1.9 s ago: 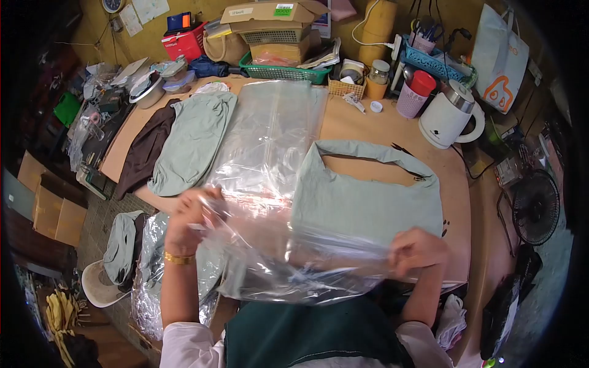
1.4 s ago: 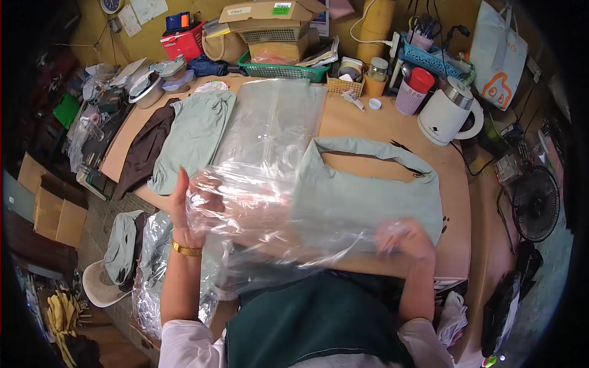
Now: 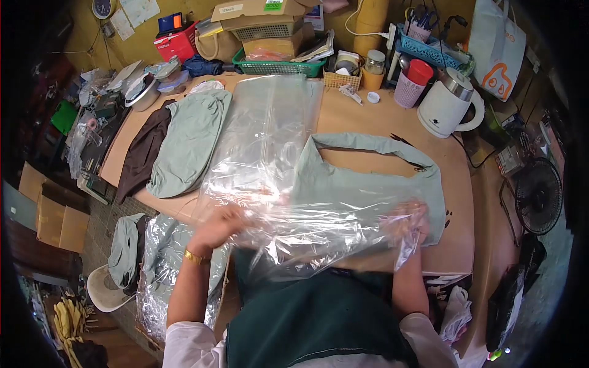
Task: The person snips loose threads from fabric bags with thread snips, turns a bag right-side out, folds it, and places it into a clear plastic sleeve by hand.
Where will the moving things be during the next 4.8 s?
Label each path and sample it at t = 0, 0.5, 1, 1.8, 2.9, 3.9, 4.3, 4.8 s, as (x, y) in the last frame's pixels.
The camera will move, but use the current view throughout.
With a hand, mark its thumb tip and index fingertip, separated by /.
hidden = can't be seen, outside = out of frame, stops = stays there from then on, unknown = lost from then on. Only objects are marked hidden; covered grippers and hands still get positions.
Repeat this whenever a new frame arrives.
clear plastic sleeve: (318, 235) (306, 239) (263, 243) (301, 244) (295, 240) (295, 226) (255, 247) (306, 244)
left hand: (252, 235)/(252, 236) (209, 192)/(223, 195) (212, 217)/(200, 173) (310, 262)/(336, 226) (306, 264)/(334, 226) (237, 219)/(232, 214) (162, 167)/(186, 146) (211, 228)/(224, 236)
right hand: (415, 213)/(408, 207) (410, 251)/(400, 250) (392, 209)/(390, 200) (366, 130)/(364, 132) (352, 158)/(355, 153) (377, 190)/(362, 207) (360, 297)/(350, 289) (432, 238)/(413, 227)

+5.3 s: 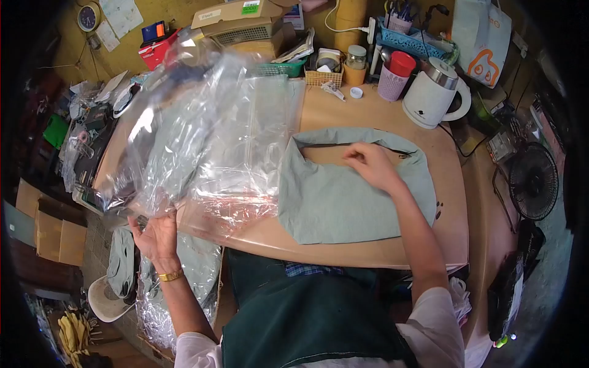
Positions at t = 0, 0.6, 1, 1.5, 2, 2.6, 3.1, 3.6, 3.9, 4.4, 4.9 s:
light green fabric shoulder bag: (354, 198) (374, 199) (351, 204) (356, 207) (354, 210) (366, 226) (331, 223) (356, 222) (405, 194) (302, 172) (240, 147)
clear plastic sleeve: (184, 133) (152, 178) (212, 186) (241, 166) (245, 172) (263, 182) (208, 204) (173, 159) (168, 160) (141, 97) (237, 158)
left hand: (130, 213)/(146, 190) (126, 213)/(132, 194) (269, 196)/(260, 173) (307, 196)/(297, 181) (310, 207)/(295, 184) (335, 233)/(326, 209) (242, 272)/(242, 252) (197, 231)/(218, 224) (123, 182)/(123, 172) (149, 97)/(169, 63) (285, 232)/(335, 218)
right hand: (347, 164)/(348, 157) (369, 177)/(374, 173) (315, 187)/(319, 161) (421, 213)/(437, 192) (410, 251)/(409, 245) (405, 272)/(400, 259) (313, 208)/(306, 199) (364, 204)/(364, 193) (429, 189)/(428, 180) (346, 162)/(345, 142) (298, 137)/(286, 132)

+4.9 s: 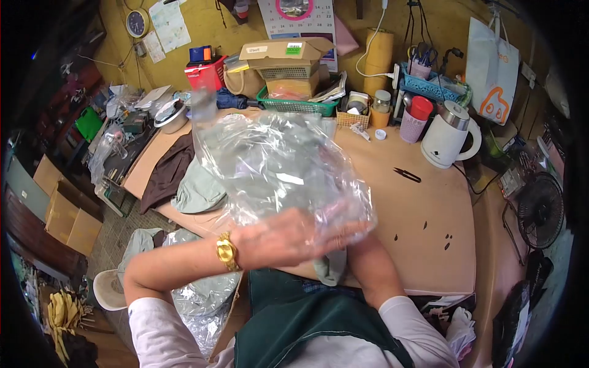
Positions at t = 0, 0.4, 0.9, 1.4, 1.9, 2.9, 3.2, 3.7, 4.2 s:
light green fabric shoulder bag: (281, 170) (398, 180) (405, 214) (369, 211) (415, 239) (395, 217) (371, 229) (372, 225) (354, 215)
clear plastic sleeve: (285, 175) (387, 193) (398, 247) (383, 255) (410, 254) (398, 238) (382, 247) (390, 246) (373, 235)
left hand: (315, 238)/(356, 229) (353, 292)/(383, 258) (398, 233)/(411, 217) (431, 235)/(429, 231) (371, 203)/(355, 201) (346, 261)/(335, 270) (322, 231)/(317, 225) (318, 232)/(323, 237) (308, 213)/(314, 216)
right hand: (331, 166)/(322, 161) (412, 142)/(417, 132) (348, 233)/(354, 202) (333, 228)/(342, 195) (370, 246)/(367, 224) (334, 222)/(346, 192) (361, 221)/(372, 196) (385, 204)/(399, 183) (382, 290)/(370, 275)

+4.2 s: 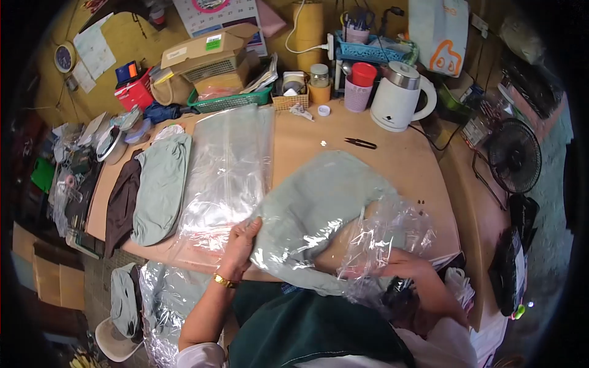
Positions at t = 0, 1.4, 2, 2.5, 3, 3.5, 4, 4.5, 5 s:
light green fabric shoulder bag: (311, 207) (231, 224) (236, 226) (254, 226) (264, 223) stops
clear plastic sleeve: (336, 225) (307, 219) (285, 216) (315, 210) (300, 211) (314, 209) (311, 215) (308, 221) (307, 214)
left hand: (260, 219)/(268, 219) (275, 228)/(270, 196) (216, 163)/(213, 161) (228, 164)/(222, 167) (254, 164)/(240, 151) (254, 164)/(241, 149) unknown
right hand: (360, 282)/(344, 266) (442, 243)/(450, 230) (367, 108)/(370, 104) (393, 209)/(407, 187) (365, 167)/(379, 159) (402, 210)/(400, 207) (319, 224)/(319, 199) (403, 198)/(423, 190) (405, 105)/(407, 117)

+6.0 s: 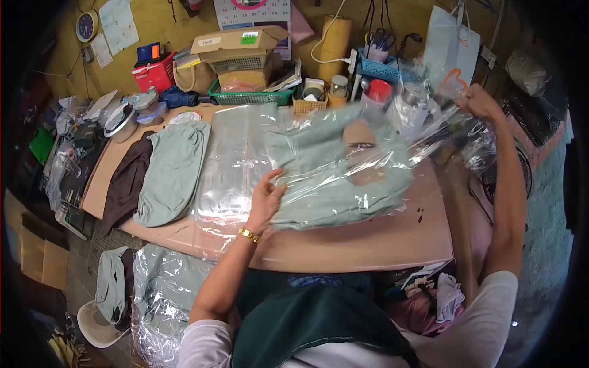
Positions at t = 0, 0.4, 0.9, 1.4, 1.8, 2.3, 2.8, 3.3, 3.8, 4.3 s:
light green fabric shoulder bag: (322, 170) (269, 183) (266, 210) (266, 210) (277, 218) (266, 204) (265, 209) (258, 220) (262, 223) (274, 203)
clear plastic sleeve: (364, 161) (324, 182) (311, 204) (320, 207) (338, 201) (329, 164) (327, 164) (309, 172) (315, 177) (330, 168)
left hand: (286, 188)/(284, 169) (226, 183)/(225, 176) (273, 227)/(258, 198) (276, 204)/(275, 187) (349, 165)/(347, 156) (204, 97)/(202, 88) (192, 78)/(196, 71) (200, 84)/(190, 79) (213, 92)/(199, 88) (207, 53)/(186, 78)
right hand: (463, 106)/(472, 109) (431, 154)/(435, 158) (401, 201)/(406, 201) (407, 196)/(409, 189) (406, 176)/(403, 174) (442, 177)/(440, 169) (449, 192)/(453, 174) (435, 176)/(447, 164) (442, 179)/(453, 173) (435, 161)/(442, 155)

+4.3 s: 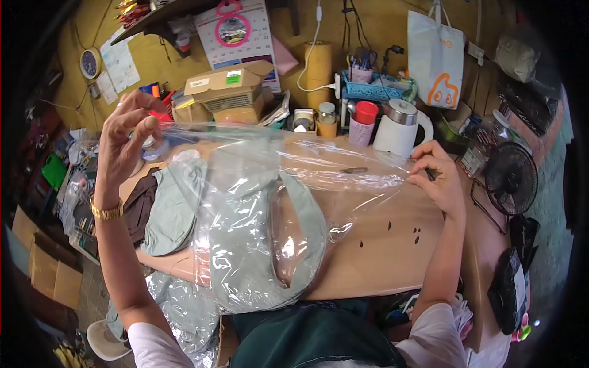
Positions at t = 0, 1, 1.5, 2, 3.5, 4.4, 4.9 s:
light green fabric shoulder bag: (247, 237) (235, 242) stops
clear plastic sleeve: (276, 207) (291, 233) (274, 234) (262, 234) (259, 237) (253, 240) (253, 239)
left hand: (161, 122)/(155, 139) (297, 189)/(282, 122) (303, 226)/(322, 194) (312, 242)/(319, 239) (307, 246)/(303, 245) (314, 247)/(311, 236) (306, 251)/(310, 243)
right hand: (410, 182)/(418, 174) (345, 197)/(347, 173) (349, 184)/(352, 193) (322, 203)/(322, 199) (333, 206)/(331, 202) (318, 238)/(318, 232) (314, 246)/(318, 243)

